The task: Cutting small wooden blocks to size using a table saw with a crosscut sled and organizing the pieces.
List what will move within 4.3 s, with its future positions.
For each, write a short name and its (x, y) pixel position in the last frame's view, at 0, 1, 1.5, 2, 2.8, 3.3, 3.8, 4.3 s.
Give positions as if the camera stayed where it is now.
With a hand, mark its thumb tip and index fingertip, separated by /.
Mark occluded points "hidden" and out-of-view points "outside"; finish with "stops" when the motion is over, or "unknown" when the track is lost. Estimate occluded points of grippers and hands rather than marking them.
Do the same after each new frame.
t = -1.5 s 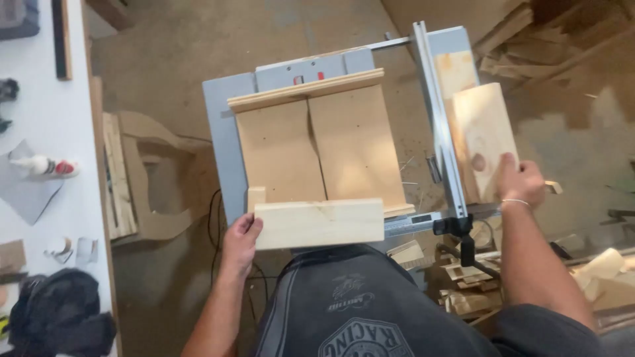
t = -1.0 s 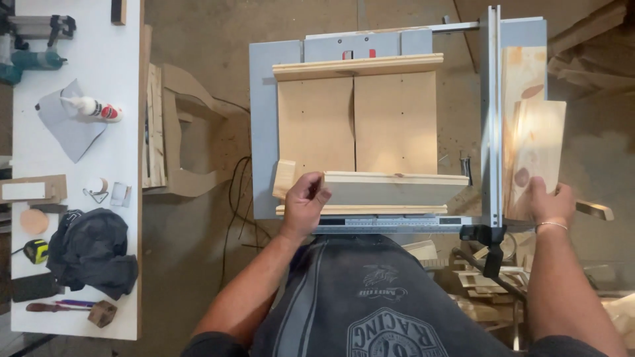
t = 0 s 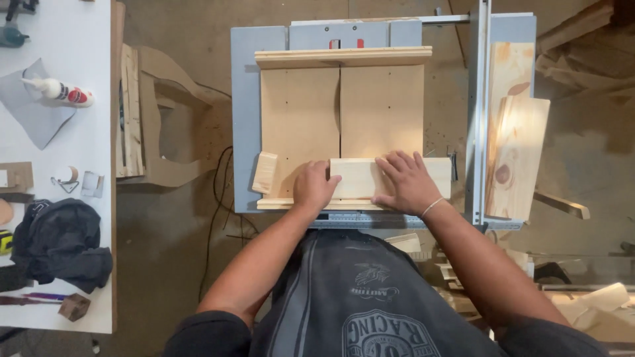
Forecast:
pale wooden board: (390, 178) (399, 171) (394, 163) (395, 161) (395, 138) (394, 126) (399, 141) (402, 149)
wooden crosscut sled: (341, 127) (341, 112) (336, 102) (337, 103) (337, 78) (336, 68) (340, 86) (344, 100)
left hand: (341, 179)/(329, 168) (331, 207)/(335, 173) (326, 209)/(331, 171) (324, 211)/(332, 169) (324, 175)/(333, 151) (323, 157)/(330, 142) (328, 174)/(320, 170) (310, 182)/(300, 174)
right hand: (373, 202)/(375, 161) (376, 218)/(371, 165) (369, 203)/(368, 153) (370, 201)/(369, 153) (369, 175)/(370, 133) (369, 167)/(371, 126) (379, 181)/(370, 135) (387, 183)/(374, 141)

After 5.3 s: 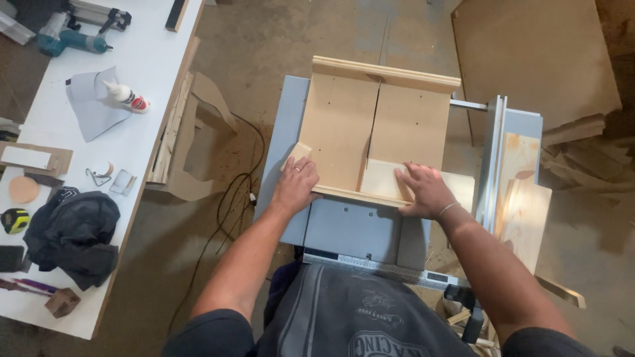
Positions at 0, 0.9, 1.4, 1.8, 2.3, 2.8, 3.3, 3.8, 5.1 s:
pale wooden board: (417, 185) (421, 163) (423, 151) (416, 209) (412, 227) (434, 225) (439, 227) (407, 226) (397, 250)
wooden crosscut sled: (375, 133) (378, 111) (380, 101) (372, 154) (366, 177) stops
small wooden block: (297, 156) (300, 137) (302, 126) (292, 178) (298, 194) (298, 209) (311, 197) (312, 197) (277, 193)
thin wooden offcut: hidden (365, 147) (365, 147) (365, 147) (365, 147) (347, 213) (326, 200) (323, 198) (290, 190)
left hand: (322, 197)/(315, 181) (324, 176)/(320, 158) (328, 166)/(322, 149) (324, 226)/(312, 203) (300, 205)/(296, 192) (350, 222)/(325, 196) (326, 207)/(315, 193) (316, 208)/(305, 195) (357, 248)/(358, 237)
right hand: (399, 210)/(394, 172) (404, 187)/(399, 150) (405, 177)/(402, 138) (396, 238)/(392, 195) (393, 225)/(405, 206) (462, 209)/(456, 215) (433, 205)/(447, 212) (391, 218)/(399, 210) (388, 246)/(397, 250)

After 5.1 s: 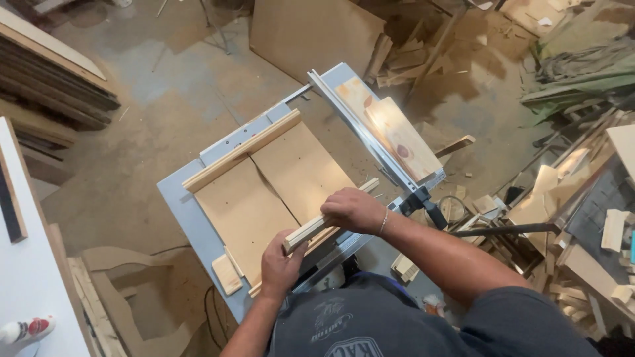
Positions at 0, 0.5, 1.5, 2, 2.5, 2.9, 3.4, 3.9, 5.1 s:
pale wooden board: (330, 216) (411, 129) (410, 134) (412, 134) (392, 163) (370, 205) (320, 260) (226, 252) (225, 250)
knotty pine board: (404, 139) (404, 139) (390, 142) (390, 140) (365, 174) (338, 231) (263, 262) (162, 273) (170, 287)
small wooden block: (226, 275) (226, 275) (226, 275) (226, 275) (226, 275) (213, 267) (70, 344) outside outside
thin wooden offcut: (234, 262) (234, 262) (234, 262) (234, 262) (234, 262) (219, 257) (84, 339) (84, 352) (84, 352)
left hand: (305, 242)/(300, 234) (313, 278)/(315, 294) (289, 272)/(297, 281) (234, 343)/(236, 349) (242, 258)/(208, 265) (227, 272)/(210, 270) (66, 353)/(60, 349) (193, 281)/(202, 260) (186, 284)/(193, 270)
right hand: (323, 219)/(330, 216) (421, 109)/(421, 115) (398, 138)/(417, 122) (410, 134)/(418, 138) (392, 183)/(392, 173) (363, 224)/(365, 203) (316, 271)/(330, 246) (223, 246)/(235, 243) (236, 251)/(235, 238)

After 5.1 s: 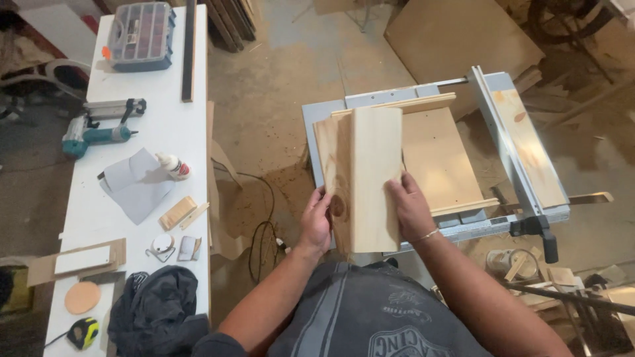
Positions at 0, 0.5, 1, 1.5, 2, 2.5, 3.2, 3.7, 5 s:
pale wooden board: (376, 179) (320, 205) (330, 210) (341, 172) (339, 168) stops
knotty pine board: (337, 183) (331, 195) hidden hidden hidden hidden hidden hidden hidden
wooden crosscut sled: (412, 162) (405, 165) (400, 167) (398, 166) (400, 166) (399, 166) (404, 161) stops
left hand: (329, 192)/(333, 185) (319, 209)/(308, 204) (331, 210)/(308, 193) (350, 190)/(328, 170) stops
right hand: (391, 183)/(390, 173) (402, 219)/(399, 219) (452, 218)/(454, 202) (451, 223)/(452, 211) (446, 221)/(444, 214) (445, 220)/(440, 211) (444, 212)/(443, 212) (439, 214)/(441, 211) (437, 217)/(450, 212)

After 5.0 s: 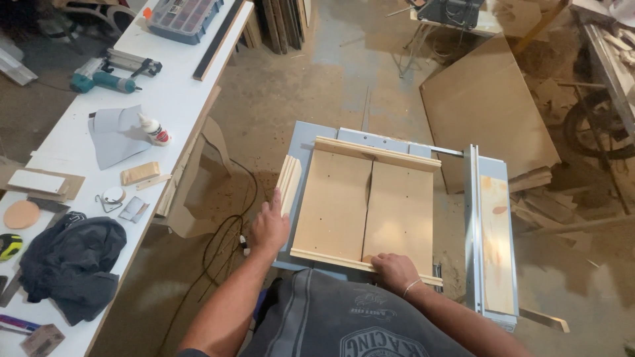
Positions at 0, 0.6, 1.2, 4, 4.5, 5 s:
pale wooden board: (289, 186) (286, 187) (282, 212) (295, 205) stops
wooden crosscut sled: (369, 208) (375, 181) (452, 126) outside outside hidden
left hand: (287, 216)/(276, 188) (284, 216)/(274, 190) (283, 214)/(265, 191) (222, 340)/(226, 329) outside/(289, 348) (326, 279)/(326, 278)
right hand: (365, 273)/(379, 273) (400, 231)/(410, 225) (421, 113)/(455, 140) outside outside outside

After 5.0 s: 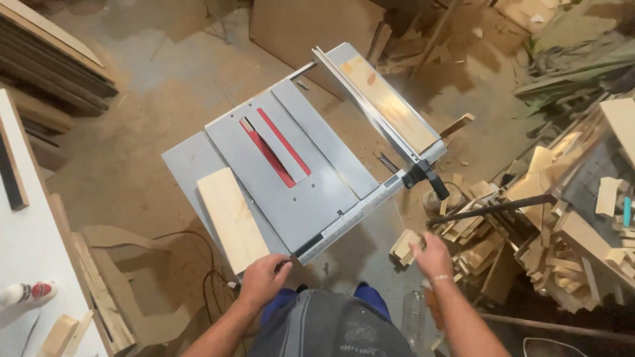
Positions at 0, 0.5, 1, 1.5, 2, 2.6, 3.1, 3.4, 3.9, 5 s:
metal rip fence: (365, 107) (349, 140) (337, 148) (307, 161) (299, 176) (285, 181) (272, 183) (271, 183) (287, 190) (290, 188)
left hand: (289, 264)/(291, 263) (337, 189)/(333, 188) (372, 122)/(353, 132) (339, 138)/(326, 144) (308, 168)/(295, 176) (302, 190)/(296, 175) (276, 193)/(282, 185) (286, 203)/(296, 190) (296, 200)/(273, 192) (291, 202)/(271, 192)
right hand: (409, 245)/(419, 236) (414, 191)/(417, 192) (415, 192)/(420, 196) (388, 217)/(401, 222) (355, 251)/(369, 252) (340, 258)/(354, 255) (329, 264)/(344, 259) (324, 258)/(341, 246) (323, 253)/(329, 240) (319, 255)/(323, 239)

